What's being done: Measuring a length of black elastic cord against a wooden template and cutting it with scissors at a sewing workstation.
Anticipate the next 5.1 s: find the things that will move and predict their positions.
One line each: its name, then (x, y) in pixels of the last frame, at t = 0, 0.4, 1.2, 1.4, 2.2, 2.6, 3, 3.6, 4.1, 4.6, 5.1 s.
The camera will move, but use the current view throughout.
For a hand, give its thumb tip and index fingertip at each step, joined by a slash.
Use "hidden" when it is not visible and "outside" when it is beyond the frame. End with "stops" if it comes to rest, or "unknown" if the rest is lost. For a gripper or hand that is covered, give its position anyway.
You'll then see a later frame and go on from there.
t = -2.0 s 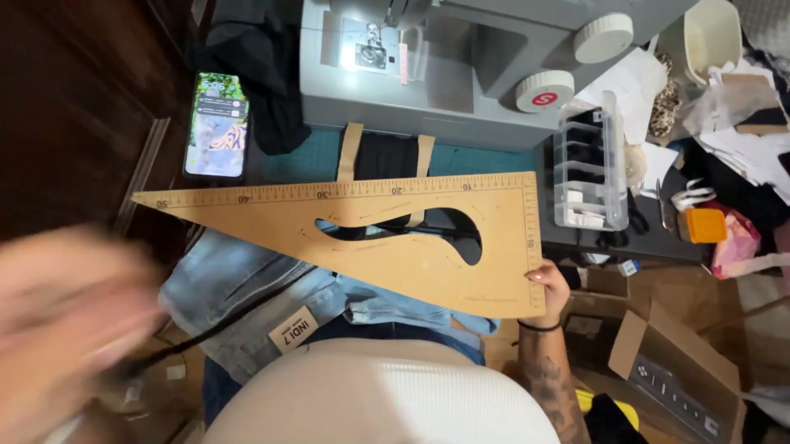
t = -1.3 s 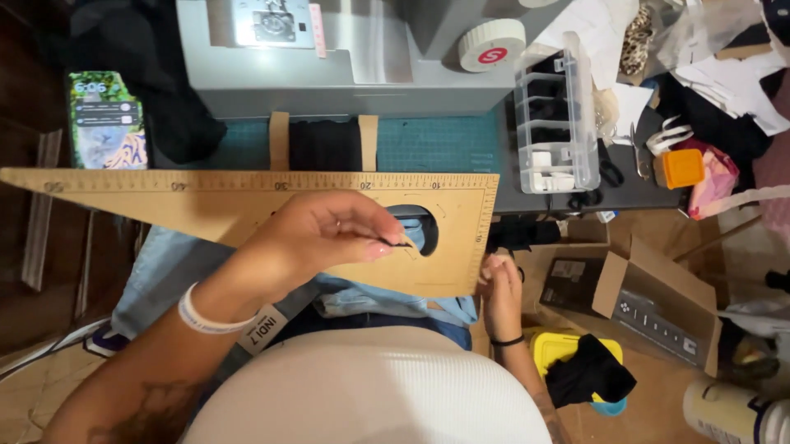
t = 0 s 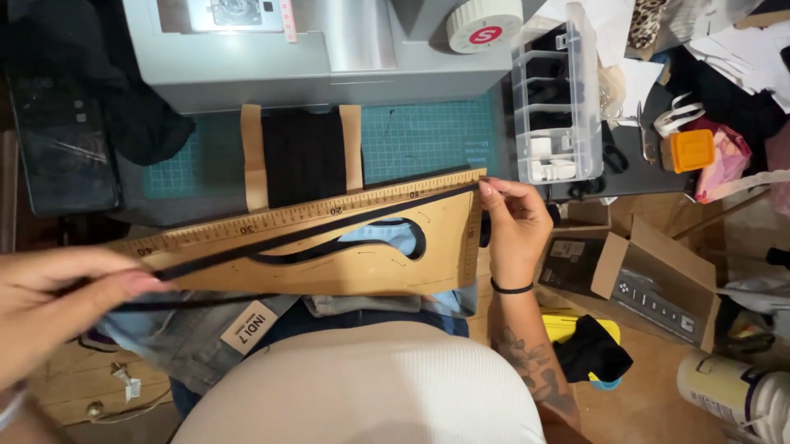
wooden triangular ruler template: (339, 241) (330, 246) (367, 245) (365, 246) (353, 252) (349, 249) (348, 251) (346, 250) stops
black elastic cord: (321, 229) (307, 224) (353, 220) (351, 220) (333, 222) (337, 217) (339, 217) (342, 216) (341, 216) (346, 214) (358, 231)
left hand: (151, 281)/(168, 271) (155, 286)/(142, 278) (207, 262)/(186, 261) (200, 266)/(173, 267) (153, 263)/(134, 272) (170, 253)/(158, 262) (178, 259)/(163, 268) (185, 254)/(181, 257) (178, 258)/(176, 251) (183, 260)/(180, 255) (232, 275)/(232, 267)
right hand: (486, 186)/(492, 185) (453, 178)/(468, 177) (501, 183)/(516, 195) (505, 184)/(531, 192) (504, 184)/(521, 195) (501, 184)/(519, 195) (501, 186)/(514, 196) (499, 183)/(515, 193) (499, 183)/(515, 191) (499, 183)/(515, 192) (506, 189)/(512, 199)

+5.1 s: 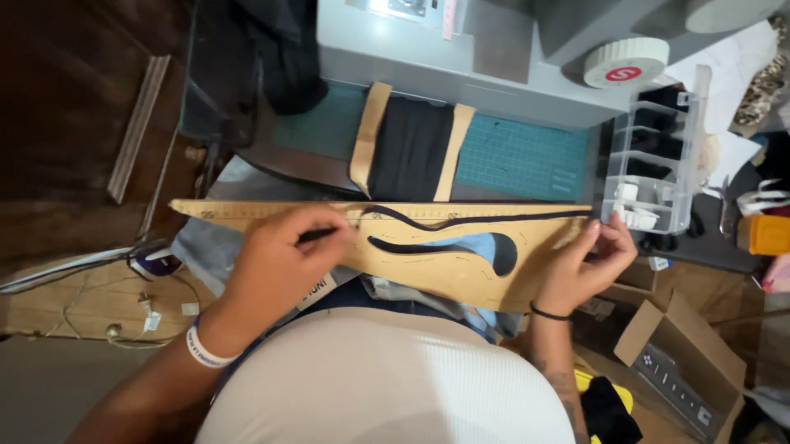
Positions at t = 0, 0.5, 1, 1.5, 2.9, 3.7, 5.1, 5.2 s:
black elastic cord: (457, 223) (463, 243) (456, 253) (458, 255) (487, 222) (473, 225) (444, 222) (444, 225)
left hand: (350, 231)/(353, 224) (453, 273)/(459, 261) (442, 258)/(448, 249) (416, 263)/(420, 267) (377, 232)/(365, 236) (359, 231)/(357, 232) (300, 240)/(289, 238) (300, 242)/(287, 241)
right hand: (597, 222)/(601, 234) (455, 275)/(455, 242) (449, 267)/(451, 254) (500, 262)/(503, 257) (603, 223)/(596, 220) (592, 228)/(591, 227) (591, 214)/(587, 213) (589, 214)/(587, 213)

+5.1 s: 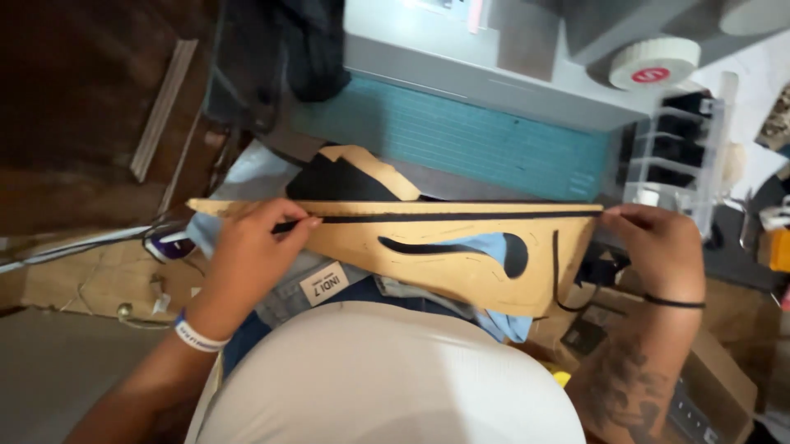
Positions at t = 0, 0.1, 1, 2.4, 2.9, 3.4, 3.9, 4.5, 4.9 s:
black elastic cord: (459, 216) (460, 219) (451, 217) (452, 212) (452, 210) (452, 211) (452, 211) (504, 191) (529, 174)
left hand: (315, 225)/(304, 222) (315, 226)/(303, 225) (301, 226)/(293, 221) (299, 215)/(296, 211) (298, 213)/(296, 213) (300, 216)/(297, 211) (299, 215)/(298, 210) (403, 238)/(398, 236) (418, 205)/(417, 203)
right hand: (610, 216)/(606, 216) (607, 216)/(605, 216) (607, 217)/(605, 219) (605, 216)/(603, 218) (606, 216)/(603, 218) (606, 216)/(602, 219) (606, 217)/(602, 218) (596, 147)/(594, 140) outside

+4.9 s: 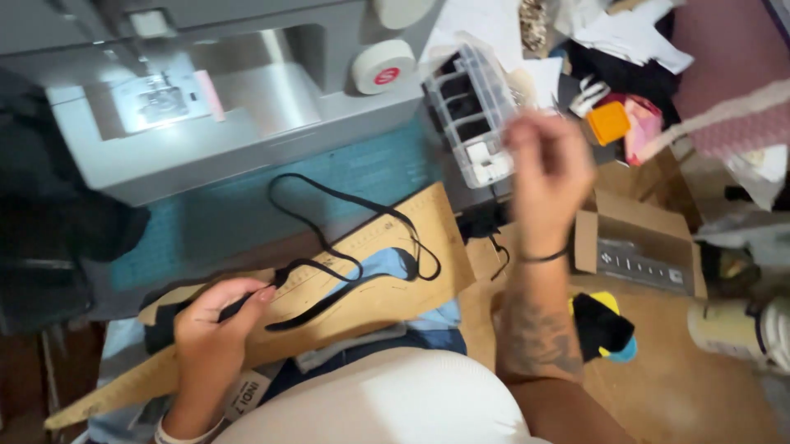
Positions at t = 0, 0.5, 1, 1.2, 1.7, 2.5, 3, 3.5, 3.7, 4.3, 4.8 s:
black elastic cord: (352, 203) (353, 199) (353, 197) (352, 198) (337, 228) (331, 225) stops
black-handled scissors: (525, 164) (537, 153) (555, 172) (580, 177) (507, 224) (336, 335) (333, 325) (328, 326) (325, 326) (318, 320) (317, 321)
left hand: (269, 290)/(267, 289) (272, 287)/(273, 284) (274, 291)/(275, 283) (270, 293)/(266, 290) (261, 283)/(265, 278) (247, 286)/(250, 276) (252, 289)/(250, 286) (248, 283)/(247, 275) (248, 284)/(246, 274) (243, 284)/(244, 277) (243, 285)/(242, 280)
right hand: (524, 125)/(523, 123) (540, 168)/(539, 141) (567, 188)/(579, 168) (597, 210)/(615, 190) (581, 248)/(558, 244) (346, 384)/(359, 375) (341, 372)/(357, 359) (327, 380)/(350, 362) (326, 380)/(340, 363) (323, 373)/(333, 358) (325, 379)/(330, 360)

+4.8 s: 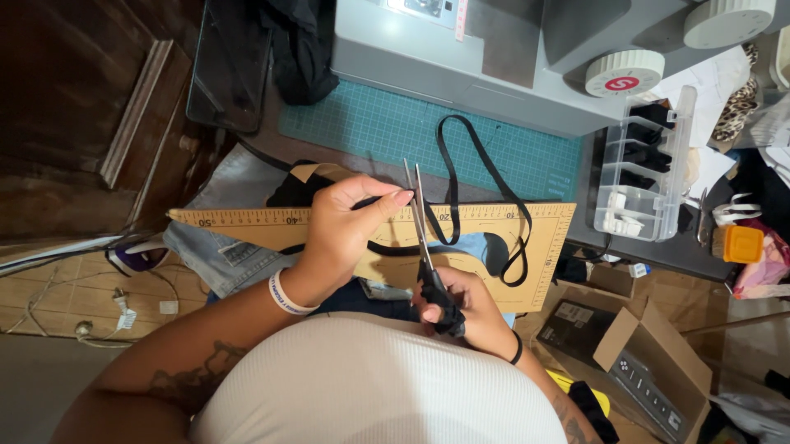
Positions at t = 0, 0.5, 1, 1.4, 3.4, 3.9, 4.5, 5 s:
black elastic cord: (454, 189) (454, 189) (454, 189) (466, 169) (466, 169) (466, 169) (466, 169) (472, 166)
black-handled scissors: (427, 261) (425, 257) (423, 258) (469, 237) (559, 241) (607, 245) outside (595, 243)
right hand: (414, 313)/(416, 301) (411, 305)/(418, 297) (406, 302)/(422, 301) (436, 265)/(431, 268) (519, 249)/(518, 246) (567, 256)/(579, 249) (757, 201)/(772, 208) (584, 272)/(597, 273)

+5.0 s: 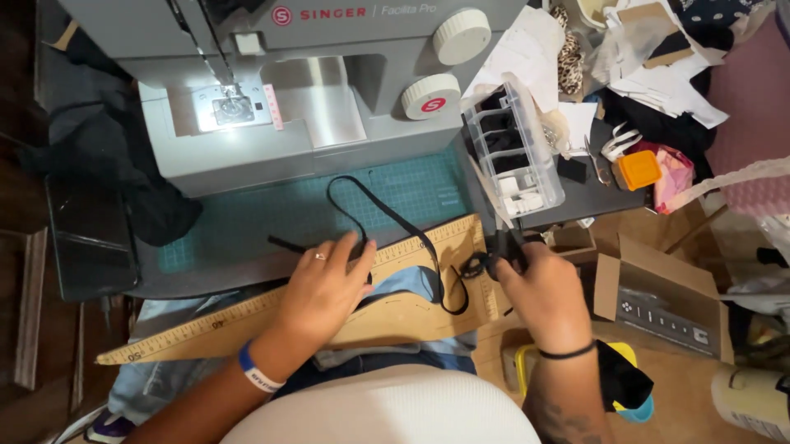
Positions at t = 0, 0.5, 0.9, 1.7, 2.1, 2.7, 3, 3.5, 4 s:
black elastic cord: (377, 207) (377, 204) (382, 206) (385, 295) (337, 256) (354, 241) (369, 306) (381, 247) (357, 245)
black-handled scissors: (499, 234) (473, 222) (466, 221) stops
left hand: (371, 279)/(373, 245) (370, 295)/(372, 262) (355, 285)/(366, 261) (177, 260)/(171, 274) (9, 278)/(1, 354) unknown
right hand: (501, 264)/(517, 258) (488, 237)/(505, 228) (485, 222)/(494, 226) (507, 260)/(510, 258) (602, 199)/(610, 197) (658, 186)/(659, 167) (541, 196)/(562, 181) (385, 275)/(390, 237) (359, 287)/(368, 245)

